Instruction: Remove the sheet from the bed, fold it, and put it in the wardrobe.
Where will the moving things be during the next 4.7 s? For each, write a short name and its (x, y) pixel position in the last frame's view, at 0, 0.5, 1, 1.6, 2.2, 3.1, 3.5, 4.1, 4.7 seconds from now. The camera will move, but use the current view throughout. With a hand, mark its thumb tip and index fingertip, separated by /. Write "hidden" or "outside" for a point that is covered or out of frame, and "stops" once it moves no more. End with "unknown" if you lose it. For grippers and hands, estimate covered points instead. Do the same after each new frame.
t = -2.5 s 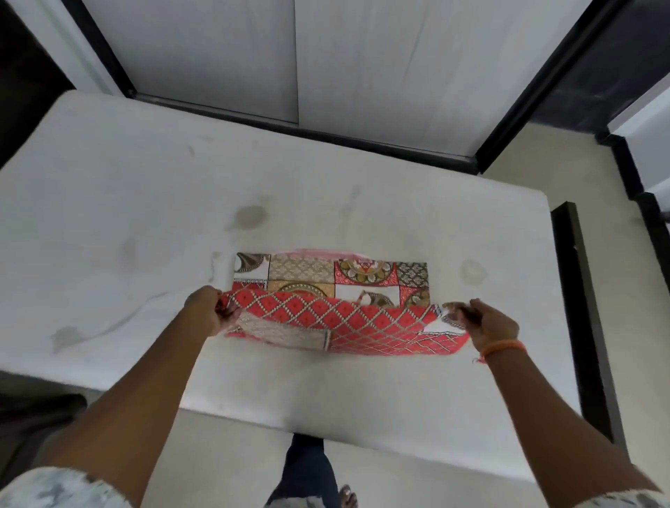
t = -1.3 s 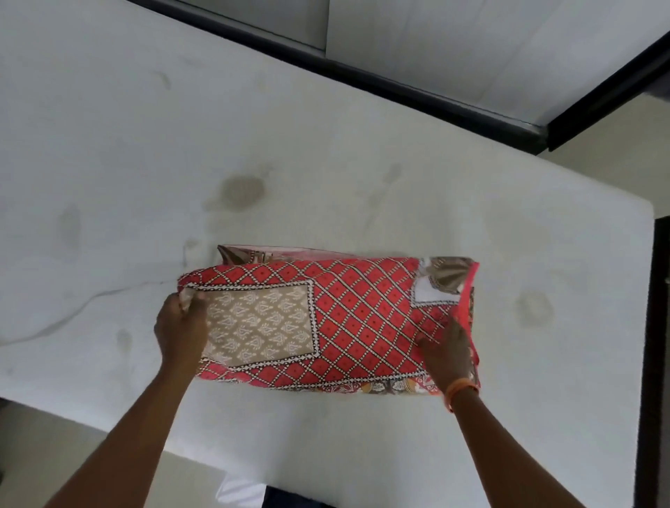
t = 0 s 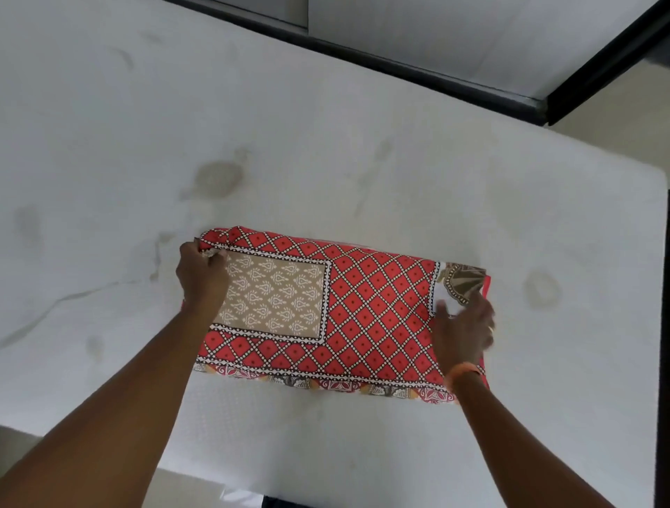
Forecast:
red patterned bed sheet: (340, 314) (335, 316) (345, 315) (424, 323) (421, 328) hidden hidden hidden hidden
left hand: (218, 250)/(203, 248) (234, 269)/(191, 276) (282, 288)/(269, 252) (440, 342)/(441, 328) (409, 358)/(378, 345) unknown
right hand: (436, 300)/(465, 292) (313, 314)/(340, 281) (350, 286)/(339, 283) (471, 349)/(468, 351) (465, 353)/(469, 366) unknown

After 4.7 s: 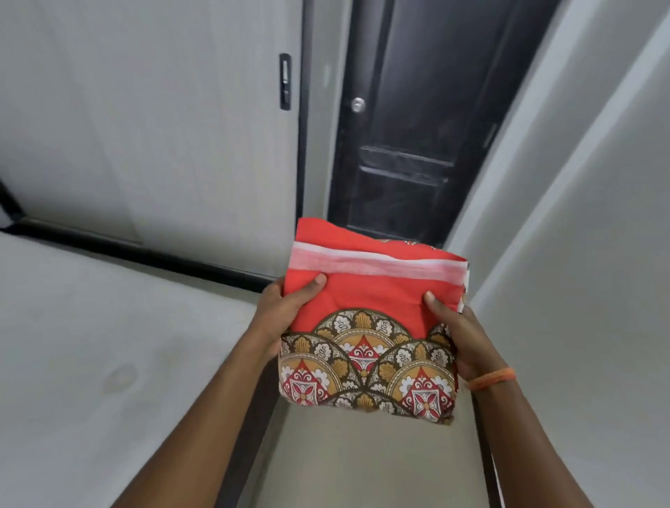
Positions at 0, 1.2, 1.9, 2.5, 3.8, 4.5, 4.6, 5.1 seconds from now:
red patterned bed sheet: (372, 323) (308, 130) (224, 101) (74, 67) outside outside outside outside
pale sliding wardrobe door: (47, 131) (47, 131) (47, 131) (47, 131) outside outside outside outside
left hand: (327, 280)/(316, 275) (273, 122)/(261, 130) (188, 92)/(175, 104) (33, 53)/(20, 65) outside outside outside outside
right hand: (423, 299)/(420, 291) (317, 112)/(310, 119) (217, 82)/(214, 97) (72, 46)/(71, 61) outside outside outside outside

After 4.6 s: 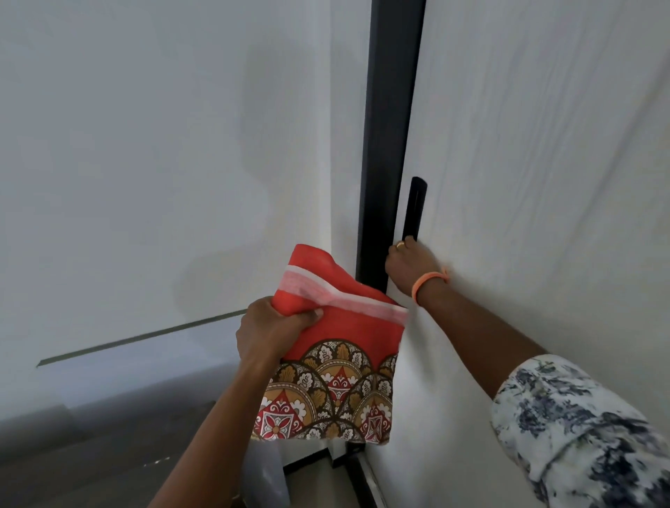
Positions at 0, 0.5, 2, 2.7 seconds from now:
red patterned bed sheet: (330, 349) (319, 326) (507, 253) (520, 250)
pale sliding wardrobe door: (550, 209) (590, 249) outside outside
left hand: (322, 305)/(291, 304) (322, 279)/(295, 279) (486, 288)/(476, 280) (576, 339)/(594, 339)
right hand: (403, 263)/(402, 259) (416, 285)/(423, 286) (512, 300)/(527, 300) (584, 362)/(603, 336)

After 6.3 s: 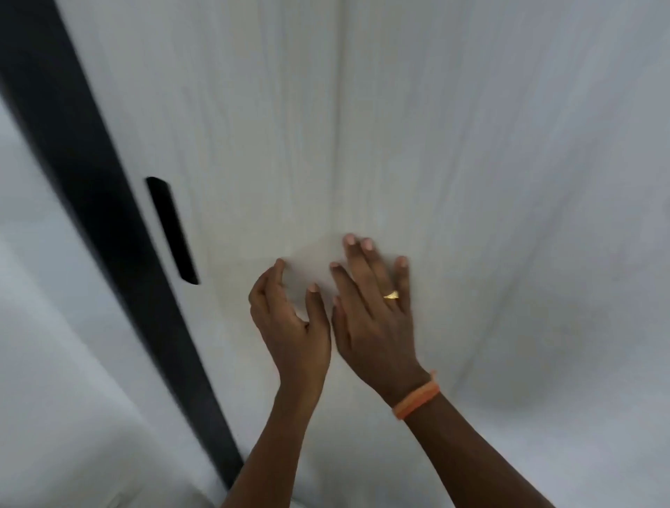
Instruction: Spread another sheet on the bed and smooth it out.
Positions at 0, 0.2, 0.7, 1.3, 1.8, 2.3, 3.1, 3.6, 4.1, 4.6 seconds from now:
pale sliding wardrobe door: (408, 209) (407, 231) stops
left hand: (319, 297)/(292, 273) (505, 354)/(496, 323) outside unknown
right hand: (368, 291)/(369, 265) (573, 346)/(603, 313) unknown

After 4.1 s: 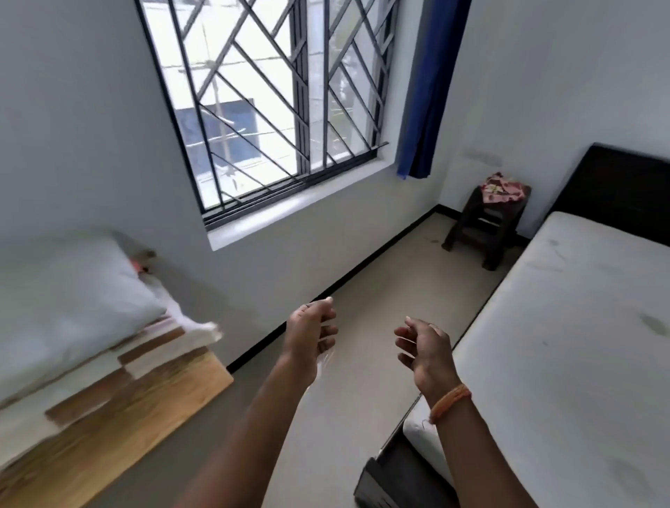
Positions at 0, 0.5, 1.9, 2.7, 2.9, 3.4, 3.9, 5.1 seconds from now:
pink floral bed sheet: (502, 189) (502, 189) (502, 189) (503, 185) (503, 186) (574, 157) outside outside
left hand: (332, 304)/(331, 308) (374, 197)/(372, 204) (503, 138)/(503, 142) (507, 194)/(507, 191) (505, 193)/(506, 190) (576, 153)/(577, 152) outside outside
right hand: (405, 320)/(407, 322) (427, 224)/(426, 225) (525, 145)/(522, 145) (515, 189)/(525, 188) (519, 186)/(522, 188) (595, 149)/(592, 151) outside outside

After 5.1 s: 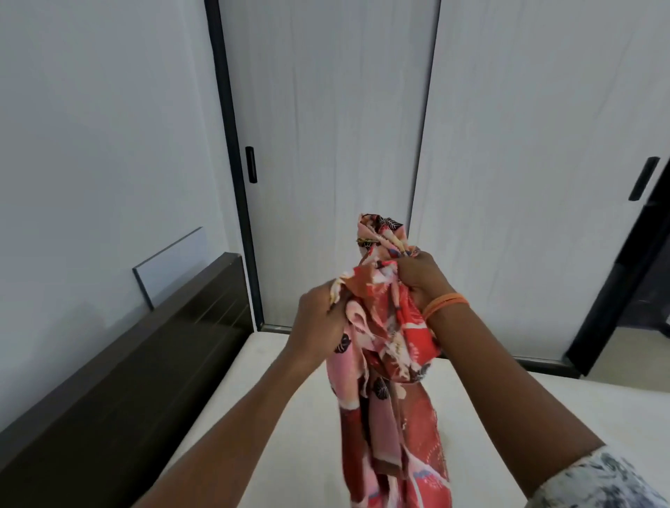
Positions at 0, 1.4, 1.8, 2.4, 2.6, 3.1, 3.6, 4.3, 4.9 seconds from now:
pink floral bed sheet: (387, 361) (385, 395) (372, 450) (374, 435) (372, 428) (362, 435) (389, 415) (381, 407) (378, 436)
left hand: (350, 289)/(357, 288) (285, 278)/(294, 291) (346, 333)/(325, 318) (423, 328)/(415, 330) (420, 317)/(412, 322) (430, 332)/(437, 311) (402, 372)/(391, 371) (420, 354)/(402, 341) (459, 274)/(454, 296)
right hand: (380, 262)/(378, 255) (553, 312)/(539, 317) (484, 312)/(476, 321) (449, 304)/(455, 314) (479, 291)/(481, 317) (420, 304)/(412, 301) (540, 229)/(537, 250) (466, 297)/(472, 302) (415, 328)/(409, 312)

